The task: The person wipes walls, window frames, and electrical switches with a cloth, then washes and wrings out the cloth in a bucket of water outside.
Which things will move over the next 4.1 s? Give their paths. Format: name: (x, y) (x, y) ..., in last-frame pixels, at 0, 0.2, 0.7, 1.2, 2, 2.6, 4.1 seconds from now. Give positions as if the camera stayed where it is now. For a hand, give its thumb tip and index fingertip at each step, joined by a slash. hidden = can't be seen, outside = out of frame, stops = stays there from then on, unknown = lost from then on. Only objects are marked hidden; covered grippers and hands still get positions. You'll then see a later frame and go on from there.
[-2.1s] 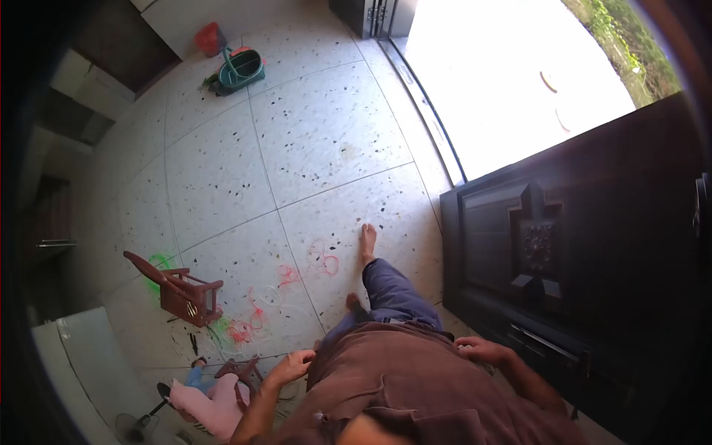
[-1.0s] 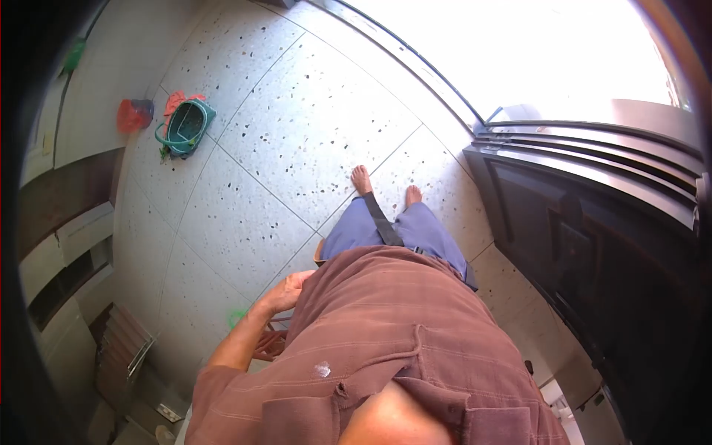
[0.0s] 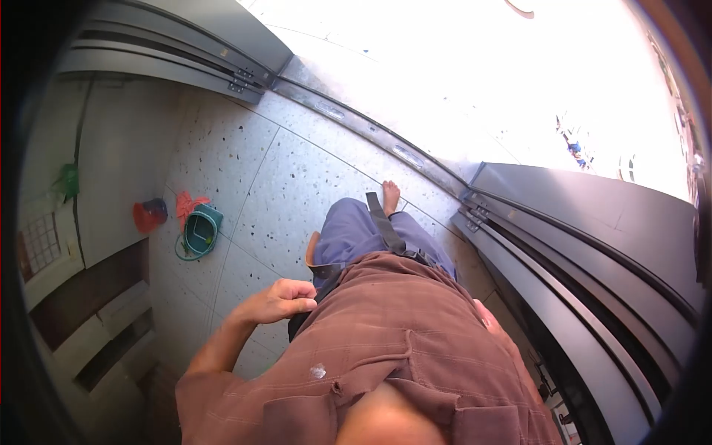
grey cleaning cloth: hidden hidden (523, 172) outside outside outside outside
left hand: (315, 305)/(307, 310) (334, 252)/(324, 257) (389, 72)/(376, 76) outside outside unknown
right hand: (465, 319)/(461, 303) (475, 295)/(471, 281) (510, 163)/(504, 164) (559, 12)/(545, 13) unknown

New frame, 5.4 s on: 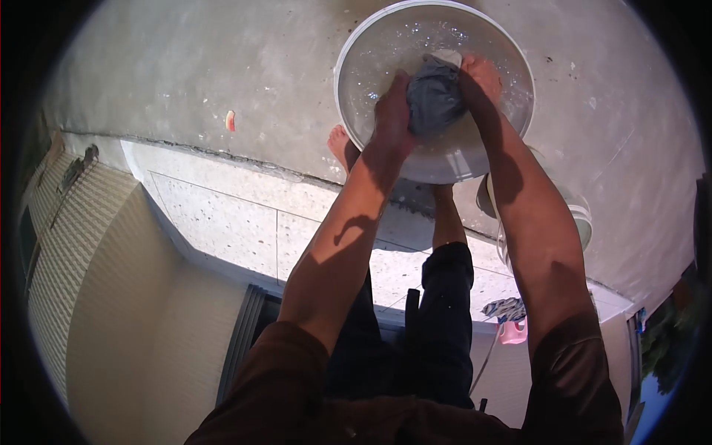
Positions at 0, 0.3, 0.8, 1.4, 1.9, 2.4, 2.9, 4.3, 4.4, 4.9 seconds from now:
grey cleaning cloth: (435, 93) (416, 93) (447, 112) (424, 195) (462, 202) (439, 327) (435, 211) hidden hidden (478, 385)
left hand: (396, 67)/(421, 74) (368, 63)/(378, 71) (385, 97)/(394, 102) (387, 182)/(405, 187) (432, 94)/(435, 86) (420, 218)/(479, 188) (452, 168)/(453, 129) (495, 181)/(508, 178) (490, 149)/(494, 139) (384, 235)/(442, 195)
right hand: (461, 50)/(462, 62) (446, 70)/(449, 67) (503, 117)/(503, 105) (448, 120)/(428, 129) (495, 152)/(452, 153) (470, 231)/(442, 198) (438, 163)/(433, 109) (443, 198)/(458, 188) (455, 181)/(477, 160) (484, 306)/(529, 241)

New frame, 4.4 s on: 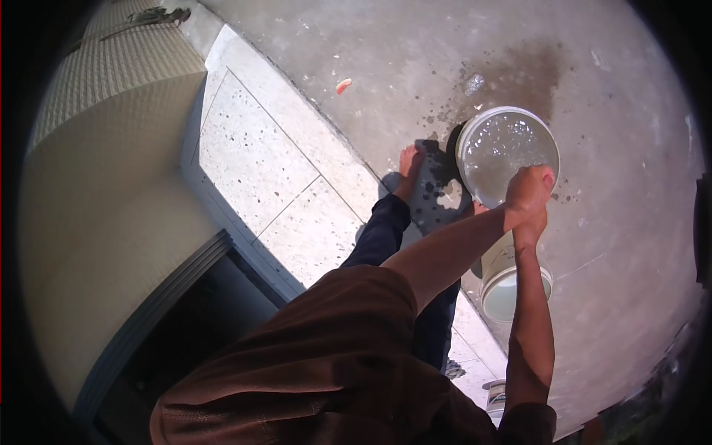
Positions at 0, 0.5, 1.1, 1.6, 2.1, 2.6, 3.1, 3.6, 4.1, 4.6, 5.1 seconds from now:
grey cleaning cloth: hidden (547, 242) (324, 312) (240, 348) (282, 383) (271, 388) (262, 392) (261, 392) (266, 394) (281, 406) (301, 411)
left hand: (551, 180)/(551, 179) (525, 181)/(522, 193) (284, 281)/(310, 277) (237, 353)/(240, 340) (283, 384)/(281, 380) (268, 385)/(269, 381) (262, 393)/(262, 390) (261, 393)/(262, 389) (267, 395)/(266, 393) (282, 407)/(282, 406) (301, 412)/(302, 411)
right hand: (517, 197)/(527, 195) (539, 229)/(551, 220) (305, 304)/(303, 288) (266, 312)/(271, 295) (237, 299)/(238, 292) (232, 398)/(234, 398) (231, 386)/(233, 386) (213, 328)/(213, 326) (226, 355)/(228, 352) (244, 375)/(246, 373) (258, 378)/(260, 378)

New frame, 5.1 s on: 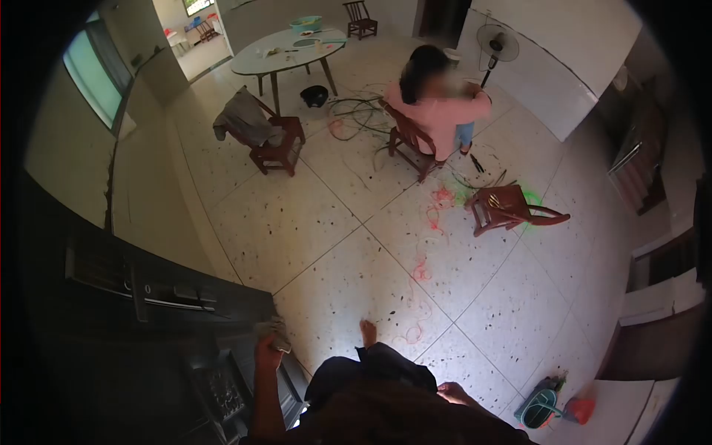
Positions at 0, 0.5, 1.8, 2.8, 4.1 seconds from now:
grey cleaning cloth: (274, 334) (252, 246) (180, 196) (145, 135) (150, 105)
left hand: (271, 335)/(273, 328) (249, 244)/(251, 240) (175, 196)/(179, 196) (143, 134)/(143, 137) (149, 105)/(151, 105)
right hand: (437, 392)/(433, 390) (411, 291)/(411, 289) (308, 154)/(309, 157) (215, 102)/(215, 102) (206, 93)/(207, 96)

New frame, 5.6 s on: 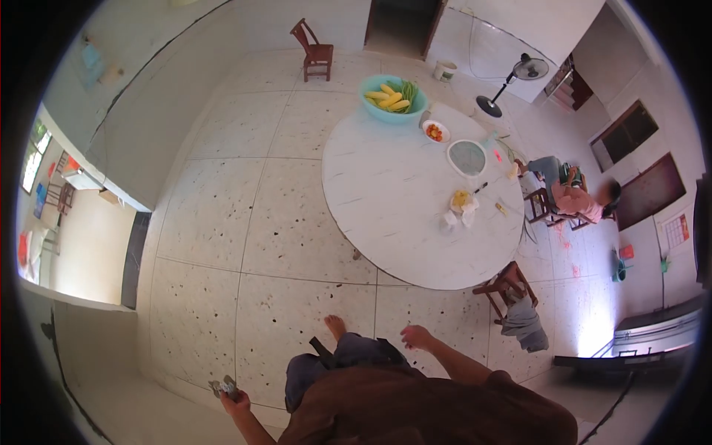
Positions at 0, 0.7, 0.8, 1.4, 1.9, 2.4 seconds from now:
grey cleaning cloth: (225, 388) (211, 351) stops
left hand: (218, 387)/(222, 384) (211, 350)/(210, 349) stops
right hand: (402, 339)/(400, 336) (382, 387)/(380, 385) (372, 384)/(372, 383) (366, 389)/(366, 383) (365, 377)/(364, 374) (367, 381)/(365, 377)

